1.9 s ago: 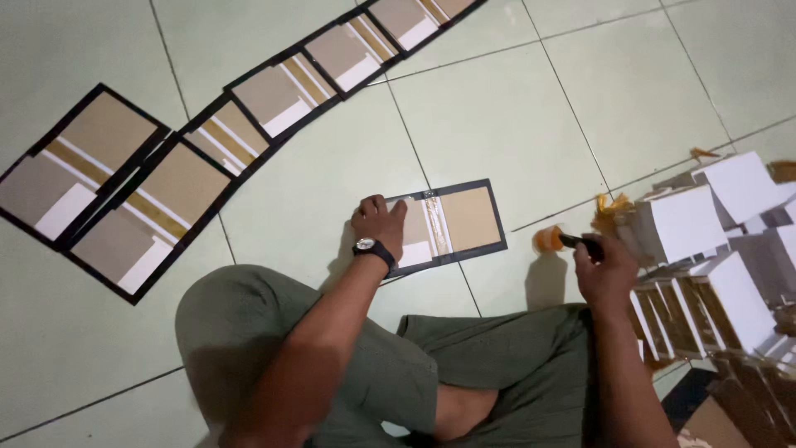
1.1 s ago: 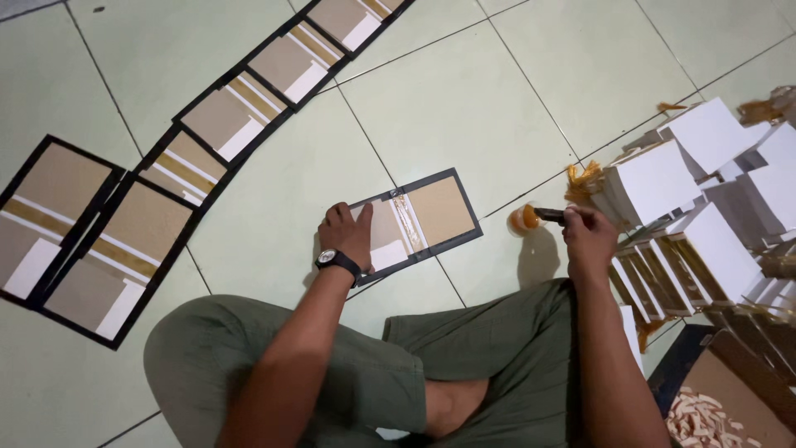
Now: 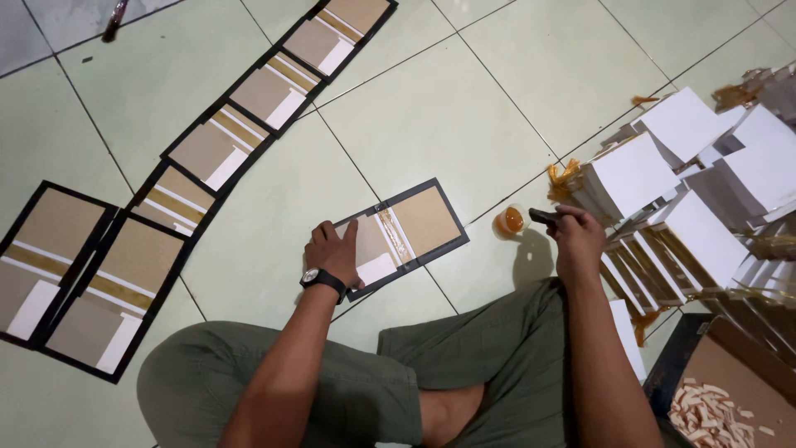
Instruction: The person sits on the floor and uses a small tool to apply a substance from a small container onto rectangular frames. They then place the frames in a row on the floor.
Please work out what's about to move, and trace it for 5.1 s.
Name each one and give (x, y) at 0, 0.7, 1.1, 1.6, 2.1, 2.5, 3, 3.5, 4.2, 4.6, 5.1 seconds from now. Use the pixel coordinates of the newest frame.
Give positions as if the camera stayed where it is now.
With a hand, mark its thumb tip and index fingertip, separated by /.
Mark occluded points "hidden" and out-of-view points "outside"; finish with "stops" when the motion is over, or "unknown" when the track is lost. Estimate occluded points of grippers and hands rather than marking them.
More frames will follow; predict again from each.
small black glue spreader: (546, 219) (553, 213) (576, 203) (565, 208) (432, 228) (399, 235) (395, 232) (397, 235) (409, 254) (414, 264) (417, 259)
left hand: (364, 288)/(351, 223) (364, 288)/(351, 222) (363, 288)/(351, 222) (363, 289)/(351, 223) (360, 288)/(351, 224) (351, 264)/(353, 226) (352, 257)/(354, 226) stops
right hand: (560, 221)/(559, 209) (559, 225)/(568, 203) (572, 215)/(595, 200) (562, 220)/(581, 204) (447, 234)/(444, 225) (401, 237)/(399, 230) (397, 235)/(396, 231) (399, 236)/(401, 233) (413, 260)/(413, 256) (420, 270)/(420, 264) (421, 263)/(420, 258)

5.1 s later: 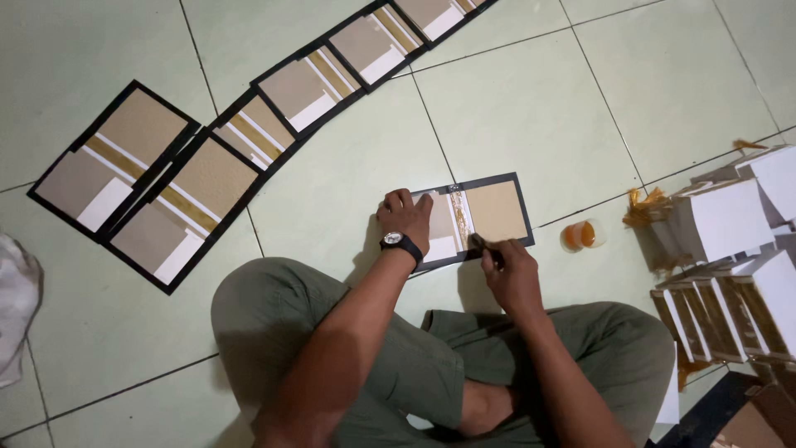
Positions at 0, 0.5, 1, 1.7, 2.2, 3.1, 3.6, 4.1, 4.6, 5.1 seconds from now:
small black glue spreader: (485, 248) (477, 254) (479, 262) (479, 264) (484, 260) (480, 262) (483, 259) (481, 260) (478, 251) (472, 237)
left hand: (413, 229)/(424, 200) (413, 234)/(425, 200) (413, 241)/(422, 200) (415, 237)/(425, 200) (416, 239)/(424, 201) (416, 259)/(423, 198) (414, 249)/(424, 198) (415, 242)/(424, 199) (414, 236)/(424, 199) (413, 229)/(425, 200)
right hand: (489, 253)/(488, 248) (479, 267)/(480, 262) (479, 272)/(485, 269) (480, 277)/(483, 276) (485, 272)/(488, 272) (480, 275)/(484, 273) (483, 271)/(491, 273) (480, 271)/(487, 273) (481, 263)/(484, 262) (472, 248)/(476, 244)

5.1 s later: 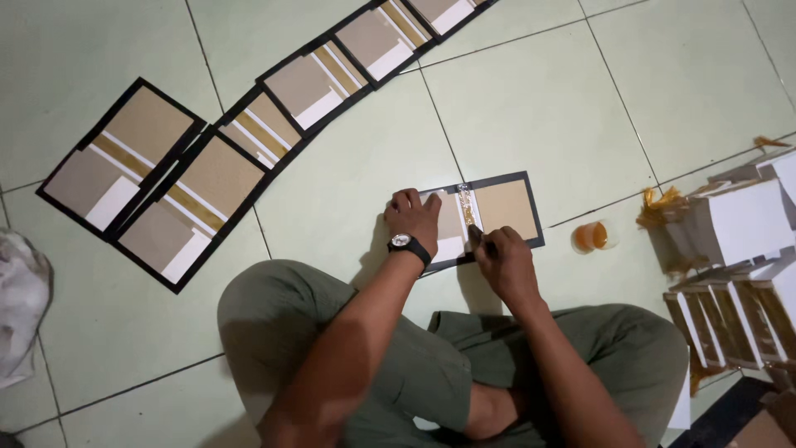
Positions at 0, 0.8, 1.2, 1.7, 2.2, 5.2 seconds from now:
small black glue spreader: (480, 238) (472, 200) (482, 230) (476, 197) (478, 214) hidden
black-edged cardboard book cover: (470, 220) (470, 222) (470, 222) (469, 222) (469, 223) (190, 70)
left hand: (420, 229)/(432, 199) (428, 231)/(432, 199) (427, 226)/(433, 199) (423, 227)/(432, 200) (424, 228)/(432, 201) (128, 102)/(113, 90)
right hand: (480, 249)/(484, 245) (475, 208)/(477, 206) (482, 239)/(487, 236) (483, 203)/(482, 195) (483, 218)/(482, 212) unknown

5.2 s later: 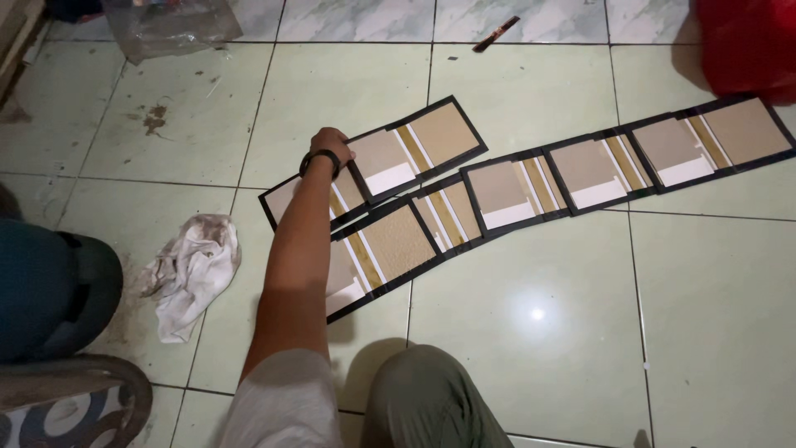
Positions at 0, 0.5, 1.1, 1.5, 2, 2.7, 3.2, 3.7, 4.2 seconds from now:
black-edged cardboard book cover: hidden hidden hidden hidden outside outside hidden outside (654, 406)
left hand: (353, 155)/(346, 142) (347, 158)/(345, 149) (344, 150)/(339, 130) (507, 223)/(507, 226) outside outside unknown

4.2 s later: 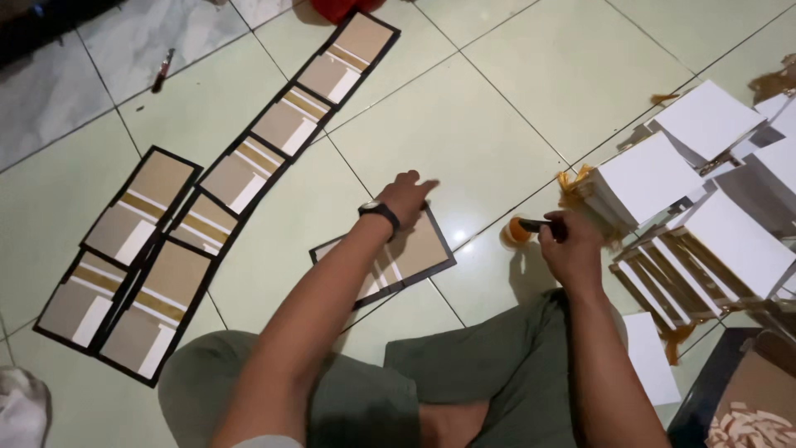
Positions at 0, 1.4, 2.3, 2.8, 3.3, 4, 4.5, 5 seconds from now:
small black glue spreader: (537, 227) (561, 219) (547, 225) (547, 224) (560, 207) (428, 216) (403, 234) (415, 226)
black-edged cardboard book cover: (387, 258) (394, 258) (395, 255) (394, 256) (400, 259) stops
left hand: (417, 216)/(428, 185) (363, 314)/(344, 249) (363, 313)/(344, 248) (364, 313)/(344, 248) (370, 314)/(351, 249) (366, 313)/(350, 251) (366, 312)/(351, 251) (423, 270)/(409, 239)
right hand: (544, 228)/(548, 216) (585, 218)/(584, 213) (568, 218)/(566, 218) (570, 216)/(560, 229) (590, 201)/(577, 210) (450, 201)/(444, 212) (418, 220)/(415, 231) (435, 215)/(430, 225)

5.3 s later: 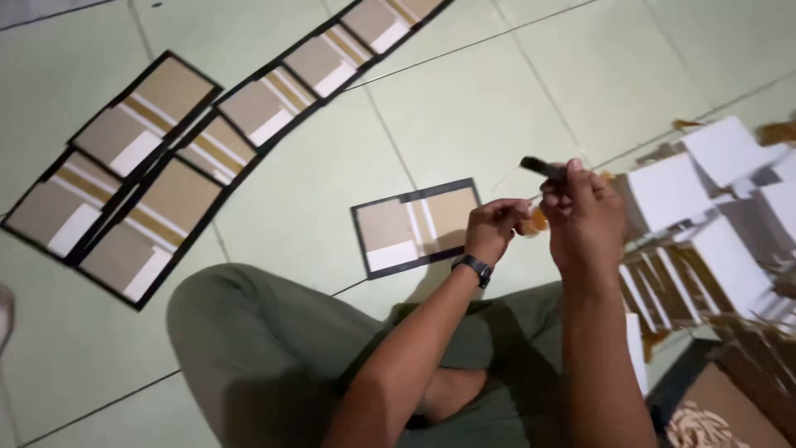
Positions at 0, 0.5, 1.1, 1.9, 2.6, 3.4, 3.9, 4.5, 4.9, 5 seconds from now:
small black glue spreader: (544, 168) (686, 174) (715, 191) (508, 194) (427, 205) (424, 206) (421, 209) (420, 207) (420, 207) (424, 218)
left hand: (520, 213)/(527, 203) (510, 288)/(504, 304) (578, 209)/(618, 203) (380, 255)/(370, 196) (384, 259)/(392, 205) stops
right hand: (576, 161)/(561, 174) (725, 170)/(705, 187) (754, 193)/(731, 204) (532, 185)/(521, 192) (428, 208)/(433, 202) (423, 210)/(426, 207) (423, 211)/(426, 210) (424, 214)/(426, 214) (425, 216)/(428, 215) (426, 221)/(430, 219)

